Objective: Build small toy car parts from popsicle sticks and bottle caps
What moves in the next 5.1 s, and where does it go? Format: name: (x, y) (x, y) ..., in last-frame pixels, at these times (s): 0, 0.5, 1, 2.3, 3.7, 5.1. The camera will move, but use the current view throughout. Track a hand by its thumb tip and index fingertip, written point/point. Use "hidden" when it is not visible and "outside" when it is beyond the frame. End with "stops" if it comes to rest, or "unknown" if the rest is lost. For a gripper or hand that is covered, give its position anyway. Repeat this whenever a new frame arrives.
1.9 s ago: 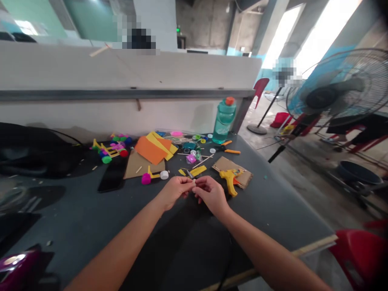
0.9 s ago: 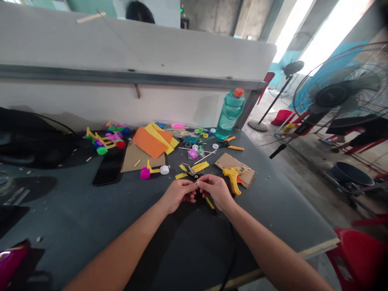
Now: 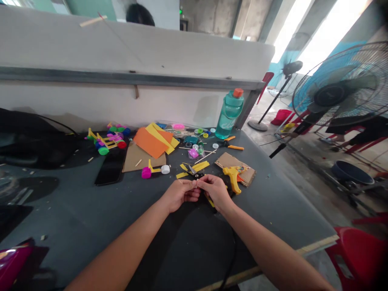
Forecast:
short wooden stick piece: (196, 184) (198, 182) (196, 179) (195, 183) (196, 184) (137, 183)
left hand: (199, 182)/(199, 188) (198, 179)/(200, 187) (199, 181)/(200, 186) (194, 185)/(199, 188) (197, 182)/(199, 190) (139, 184)/(143, 188)
right hand: (196, 181)/(199, 184) (199, 180)/(199, 181) (197, 181)/(196, 178) (197, 184)/(195, 185) (198, 185)/(196, 187) (171, 150)/(172, 149)

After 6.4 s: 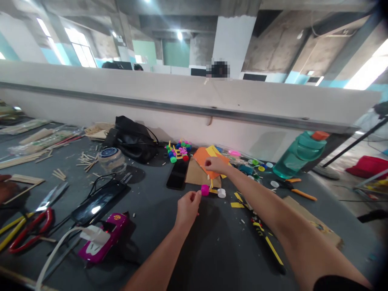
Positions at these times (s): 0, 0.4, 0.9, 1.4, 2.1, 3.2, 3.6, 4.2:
short wooden stick piece: (199, 192) (203, 194) (263, 209) (263, 214) (264, 214) (267, 214) (265, 214) (264, 213)
short wooden stick piece: (202, 168) (256, 200) (269, 213) (264, 215) (263, 214) (265, 214) (263, 214) (262, 213)
left hand: (200, 192)/(201, 200) (205, 194)/(203, 201) (266, 203)/(261, 218) (268, 217)/(265, 225) (270, 218)/(264, 228) (270, 215)/(265, 224) stops
right hand: (204, 169)/(206, 168) (264, 205)/(258, 200) (278, 212)/(271, 212) (272, 212)/(271, 209) (267, 215)/(263, 215) (270, 214)/(270, 217) (269, 214)/(264, 212) (269, 212)/(265, 212)

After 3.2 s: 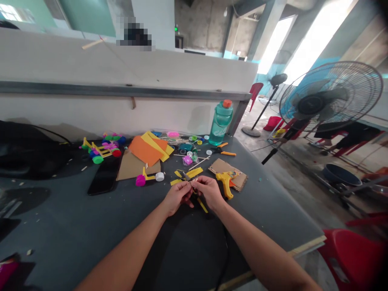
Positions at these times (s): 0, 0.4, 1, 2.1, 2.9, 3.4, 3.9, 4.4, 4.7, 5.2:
short wooden stick piece: (192, 184) (189, 184) (188, 184) (187, 183) (172, 176) (175, 177) stops
short wooden stick piece: (192, 184) (190, 184) (189, 184) (188, 183) (172, 176) (176, 177) stops
left hand: (192, 183)/(191, 192) (192, 186)/(188, 194) (191, 185)/(189, 193) (185, 184)/(186, 191) (172, 176)/(174, 181) (176, 178)/(178, 183) (175, 180)/(177, 185) (176, 179)/(178, 184) stops
right hand: (192, 182)/(194, 185) (192, 183)/(190, 182) (192, 181)/(191, 182) (191, 184)/(190, 181) (199, 200)/(198, 194) (198, 208)/(196, 203) (199, 210)/(194, 205) (199, 211)/(195, 207) (197, 211)/(192, 205) (197, 210)/(193, 204)

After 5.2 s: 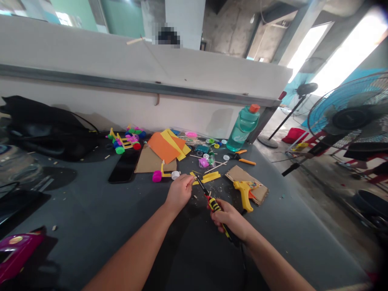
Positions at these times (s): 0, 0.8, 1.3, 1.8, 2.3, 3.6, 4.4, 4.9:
black and yellow snips: (214, 205) (215, 203) (214, 205) (214, 205) (214, 205) (211, 192) stops
short wooden stick piece: (194, 178) (194, 176) (194, 176) (193, 176) (194, 177) (211, 193) stops
short wooden stick piece: (195, 178) (196, 176) (195, 176) (195, 176) (195, 176) (212, 193) stops
left hand: (194, 180)/(196, 183) (196, 177)/(196, 182) (195, 177)/(196, 182) (195, 178)/(196, 179) (195, 178)/(196, 181) (214, 197)/(213, 206) stops
right hand: (214, 217)/(210, 209) (214, 214)/(210, 206) (214, 217)/(210, 208) (213, 217)/(209, 208) (214, 217)/(209, 208) (213, 191)/(212, 193) (215, 191)/(215, 193) (215, 191)/(217, 196)

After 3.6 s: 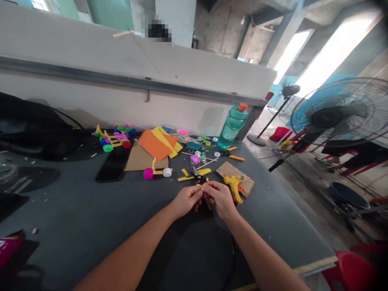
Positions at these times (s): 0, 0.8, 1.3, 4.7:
black and yellow snips: (202, 188) (202, 188) (202, 188) (204, 197)
short wooden stick piece: (202, 188) (203, 188) (203, 189) (180, 171)
short wooden stick piece: (202, 188) (204, 188) (204, 189) (181, 169)
left hand: (205, 191)/(203, 200) (205, 191)/(205, 199) (206, 190)/(205, 199) (182, 172)/(183, 179)
right hand: (204, 186)/(203, 188) (205, 186)/(206, 188) (205, 186)/(207, 190) (208, 214)/(203, 205)

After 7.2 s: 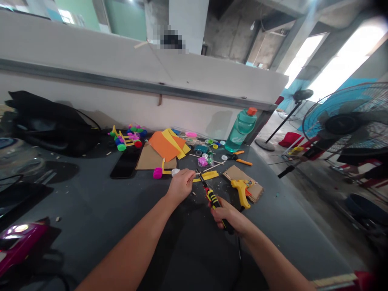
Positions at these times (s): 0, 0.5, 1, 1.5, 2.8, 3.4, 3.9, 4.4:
right hand: (214, 214)/(210, 205) (214, 213)/(210, 203) (215, 214)/(209, 202) (213, 213)/(210, 205) (213, 205)/(207, 202) (212, 207)/(207, 203) stops

